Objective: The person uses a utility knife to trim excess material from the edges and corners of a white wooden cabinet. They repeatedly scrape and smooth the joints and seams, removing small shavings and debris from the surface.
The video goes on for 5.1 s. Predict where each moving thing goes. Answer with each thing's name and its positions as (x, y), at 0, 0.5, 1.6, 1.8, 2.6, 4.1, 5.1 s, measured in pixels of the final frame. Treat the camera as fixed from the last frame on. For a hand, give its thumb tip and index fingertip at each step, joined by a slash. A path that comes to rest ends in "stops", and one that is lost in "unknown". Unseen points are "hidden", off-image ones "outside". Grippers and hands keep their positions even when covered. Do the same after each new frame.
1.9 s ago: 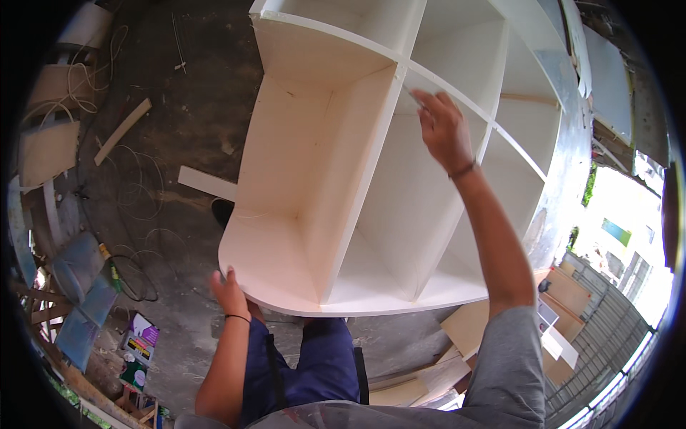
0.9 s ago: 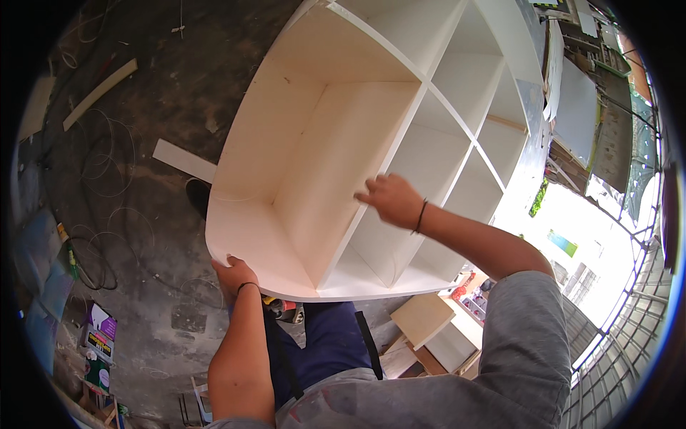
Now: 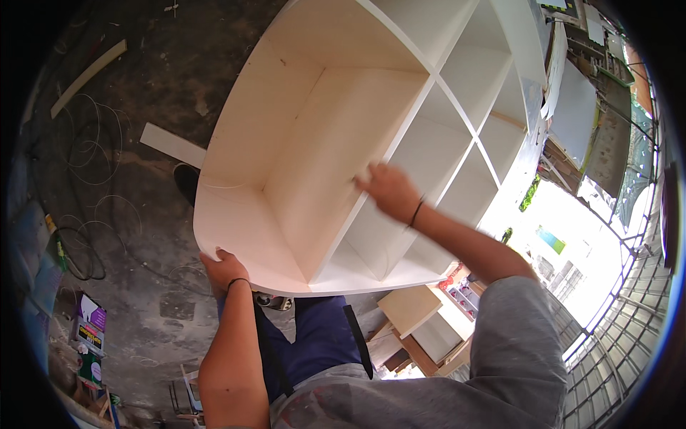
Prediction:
metal utility knife blade: hidden hidden (446, 116) (439, 93) (413, 100) (420, 94) (431, 81)
right hand: (377, 185)/(359, 178) (446, 83)/(427, 75) (453, 122)/(451, 119) (447, 102)/(451, 102) (425, 93)/(434, 92) (431, 91)/(440, 91) (434, 83)/(443, 83)

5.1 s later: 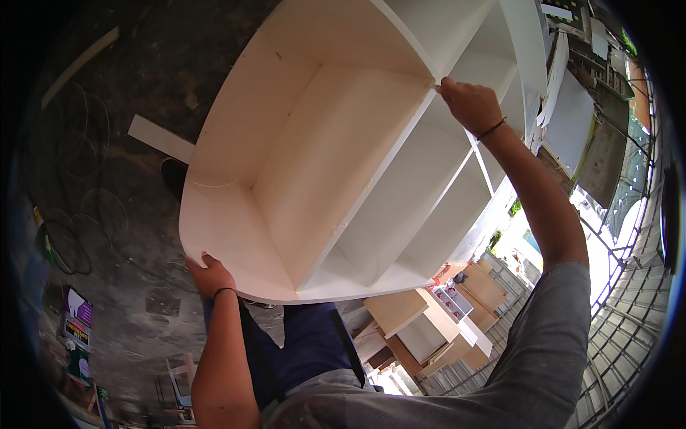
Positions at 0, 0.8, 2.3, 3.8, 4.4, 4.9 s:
metal utility knife blade: (436, 87) (430, 96) (426, 102) (437, 90) (440, 82) (418, 98)
right hand: (440, 89)/(449, 90) (439, 92)/(450, 93) (434, 103)/(443, 103) (444, 89)/(455, 90) (442, 87)/(451, 87) (427, 99)/(437, 99)

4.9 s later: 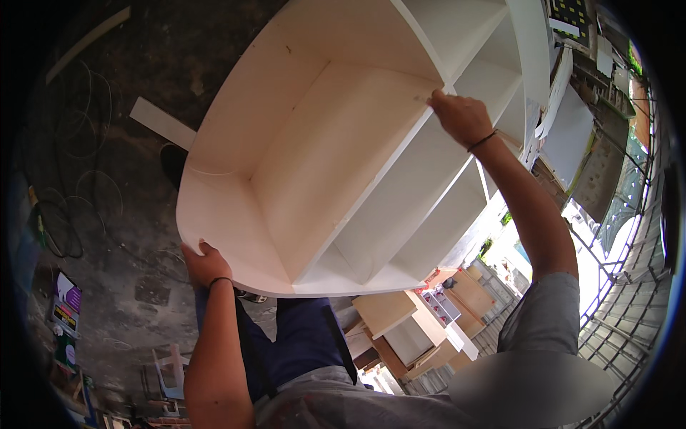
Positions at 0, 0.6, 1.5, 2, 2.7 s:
metal utility knife blade: (424, 100) (440, 88) (435, 76) (453, 197) (434, 194)
left hand: (198, 241)/(183, 244) (200, 241)/(183, 244) (195, 242)/(178, 246) (307, 152)/(293, 133) (424, 68)/(418, 75)
right hand: (433, 101)/(442, 102) (444, 93)/(448, 94) (446, 83)/(453, 85) (449, 195)/(449, 195) (430, 199)/(423, 197)

